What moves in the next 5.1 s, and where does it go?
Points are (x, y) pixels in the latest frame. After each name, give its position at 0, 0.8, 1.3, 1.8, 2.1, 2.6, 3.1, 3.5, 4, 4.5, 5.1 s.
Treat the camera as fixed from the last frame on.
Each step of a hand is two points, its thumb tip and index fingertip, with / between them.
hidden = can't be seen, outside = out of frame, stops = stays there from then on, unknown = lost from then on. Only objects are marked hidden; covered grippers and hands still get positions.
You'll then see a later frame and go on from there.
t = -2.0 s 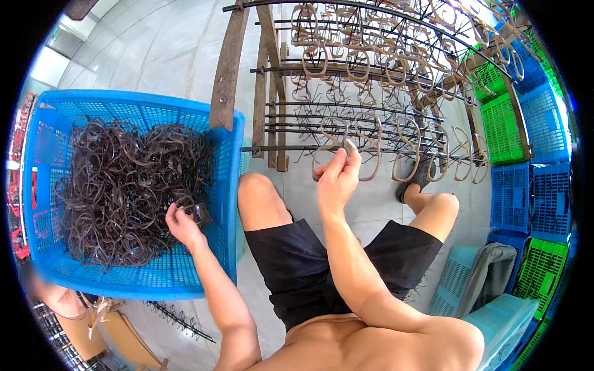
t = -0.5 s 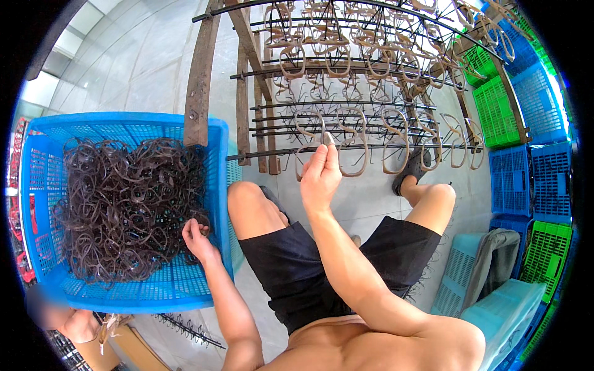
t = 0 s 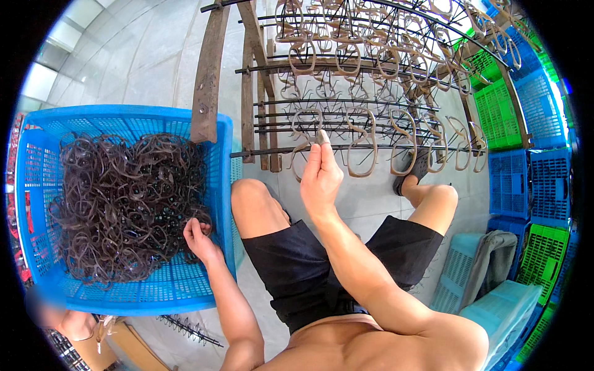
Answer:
brown eyeglass frame: (308, 144) (329, 157) (340, 159) (351, 161) stops
brown eyeglass frame: hidden (191, 208) (253, 227) (473, 191) (485, 154) (466, 147) (463, 141) (460, 140) (459, 140) (471, 146) (471, 146)
brown eyeglass frame: hidden hidden hidden (388, 241) (405, 247) (397, 234) (395, 232) (408, 233) (416, 229) (407, 229) (448, 140)
brown eyeglass frame: hidden hidden hidden (381, 217) (394, 228) (386, 226) (383, 228) (395, 217) (402, 217) (383, 214) (360, 224)
left hand: (192, 220)/(192, 219) (176, 236)/(179, 229) (199, 250)/(211, 235) (354, 246)/(361, 235) (384, 242)/(387, 238) (376, 235)/(379, 229) (374, 235)/(377, 227) (387, 228)/(389, 222) (394, 224)/(397, 219) (382, 218)/(386, 213) (344, 219)/(347, 214)
right hand: (315, 147)/(319, 137) (331, 177)/(329, 174) (251, 232)/(241, 228) (486, 196)/(480, 189) (490, 168)/(481, 164) (476, 150)/(472, 150) (470, 148)/(466, 144) (468, 147)/(466, 141) (469, 145)/(466, 143) (459, 166)/(468, 160) (455, 150)/(449, 149)

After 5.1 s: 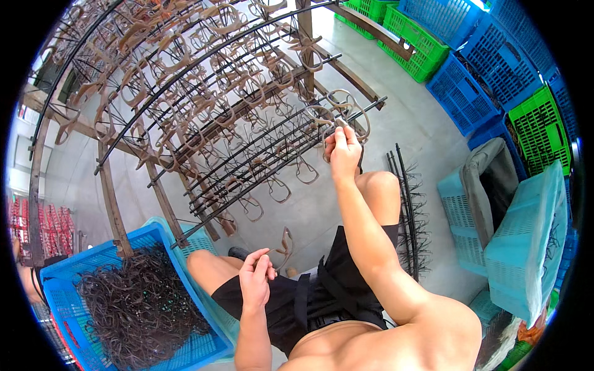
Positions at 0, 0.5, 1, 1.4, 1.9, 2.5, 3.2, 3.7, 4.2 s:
brown eyeglass frame: (325, 125) (318, 126) (319, 126) (316, 130) (311, 133) (315, 131) (322, 134) (323, 131) (312, 131)
left hand: (264, 256)/(267, 250) (264, 252)/(268, 247) (265, 254)/(269, 248) (268, 254)/(272, 248) (267, 252)/(271, 247) (264, 254)/(268, 248) (250, 251)/(257, 246) (253, 248)/(261, 245) (259, 245)/(266, 241)
right hand: (338, 128)/(332, 133) (337, 128)/(331, 133) (337, 126)/(330, 132) (327, 131)/(323, 128) (320, 133)/(317, 129) (319, 134)/(320, 125) (321, 159)/(332, 143) (330, 128)/(330, 124) (318, 132)/(320, 127)

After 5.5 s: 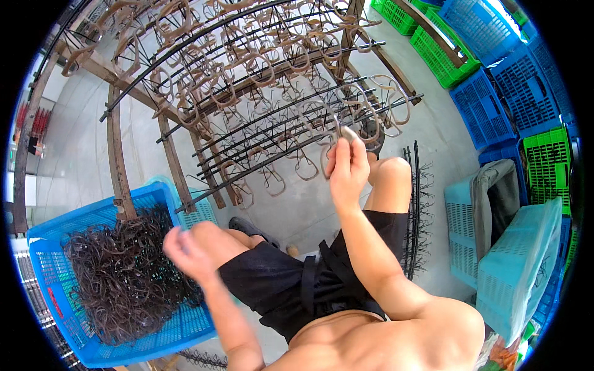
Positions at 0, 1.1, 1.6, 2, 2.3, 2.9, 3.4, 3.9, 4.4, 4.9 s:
brown eyeglass frame: hidden (158, 268) (206, 239) (235, 226) (272, 251) (284, 145) (272, 147) (284, 147) (276, 152) (276, 152)
brown eyeglass frame: hidden hidden (225, 277) (248, 269) (261, 269) (227, 261) (215, 253) (224, 252) (248, 171) (244, 165)
left hand: (185, 235)/(176, 229) (150, 278)/(156, 272) (192, 264)/(202, 261) (214, 252)/(225, 250) (246, 250)/(258, 244) (208, 259)/(204, 253) (204, 268)/(198, 254) (211, 259)/(212, 249) (187, 215)/(185, 206) (180, 259)/(168, 263)
right hand: (341, 142)/(337, 135) (328, 121)/(329, 115) (325, 122)/(329, 114) (326, 124)/(329, 117) (290, 236)/(283, 222) (298, 137)/(291, 146) (281, 144)/(279, 141) (284, 147)/(290, 139) (260, 165)/(254, 172) (254, 156)/(250, 165)

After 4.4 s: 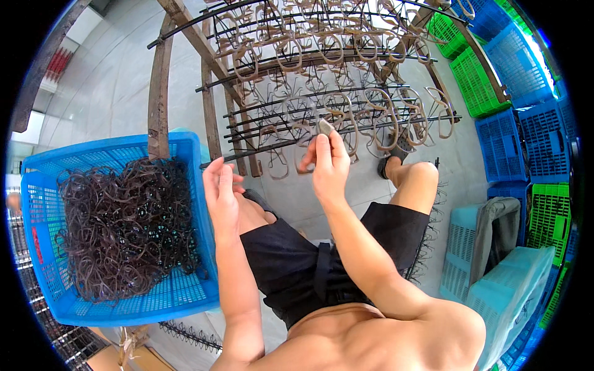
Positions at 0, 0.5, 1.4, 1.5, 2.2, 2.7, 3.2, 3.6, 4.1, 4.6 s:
brown eyeglass frame: (306, 139) (301, 132) (300, 133) (290, 134) (304, 136) stops
brown eyeglass frame: hidden hidden hidden hidden (203, 217) (273, 136) (271, 138) (270, 138) (264, 140) (256, 143)
brown eyeglass frame: hidden hidden hidden hidden (176, 219) (192, 170) (251, 182) (251, 182) (245, 184) (245, 175)
left hand: (225, 168)/(224, 158) (186, 217)/(171, 219) (192, 214)/(188, 216) (189, 210)/(186, 213) (185, 234)/(192, 227) (219, 173)/(215, 164) (243, 152)/(236, 152) (243, 153)/(237, 152) (237, 161)/(231, 157) (233, 154)/(236, 153)
right hand: (323, 136)/(314, 142) (315, 126)/(307, 134) (302, 129)/(304, 124) (297, 127)/(295, 131) (233, 205)/(228, 174) (273, 145)/(275, 141) (272, 146)/(272, 148) (269, 148)/(269, 148) (265, 143)/(262, 143) (253, 149)/(250, 157)

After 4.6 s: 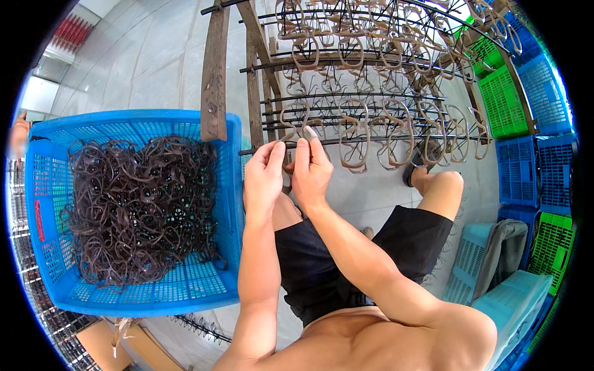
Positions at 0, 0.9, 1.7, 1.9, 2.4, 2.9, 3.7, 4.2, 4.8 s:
black hooked rod: (369, 139) (369, 139) (519, 155) hidden hidden hidden hidden hidden hidden
brown eyeglass frame: (297, 134) (343, 136) hidden hidden hidden hidden hidden hidden hidden
brown eyeglass frame: (282, 167) (293, 137) hidden hidden hidden hidden hidden hidden hidden
left hand: (280, 144)/(280, 142) (206, 204)/(191, 198) unknown
right hand: (302, 141)/(298, 149) (479, 165)/(480, 160) (573, 191)/(570, 193) unknown

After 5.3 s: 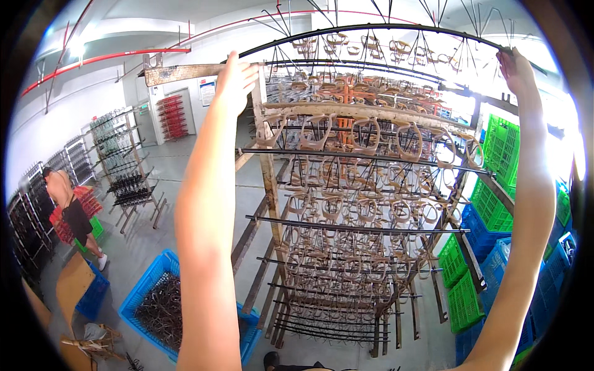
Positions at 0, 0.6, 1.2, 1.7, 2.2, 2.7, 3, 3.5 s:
black hooked rod: (381, 26) (484, 287) (340, 355) (323, 346) (328, 341) stops
bunch of brown eyeglass frames: hidden hidden hidden hidden hidden (227, 312) (226, 324) (229, 340)
left hand: (235, 53)/(250, 64) (417, 245)/(427, 247) (282, 337)/(286, 338) (259, 336)/(258, 334) (222, 314)/(212, 313) (229, 312)/(226, 312) (226, 325)/(226, 327) (238, 348)/(234, 345)

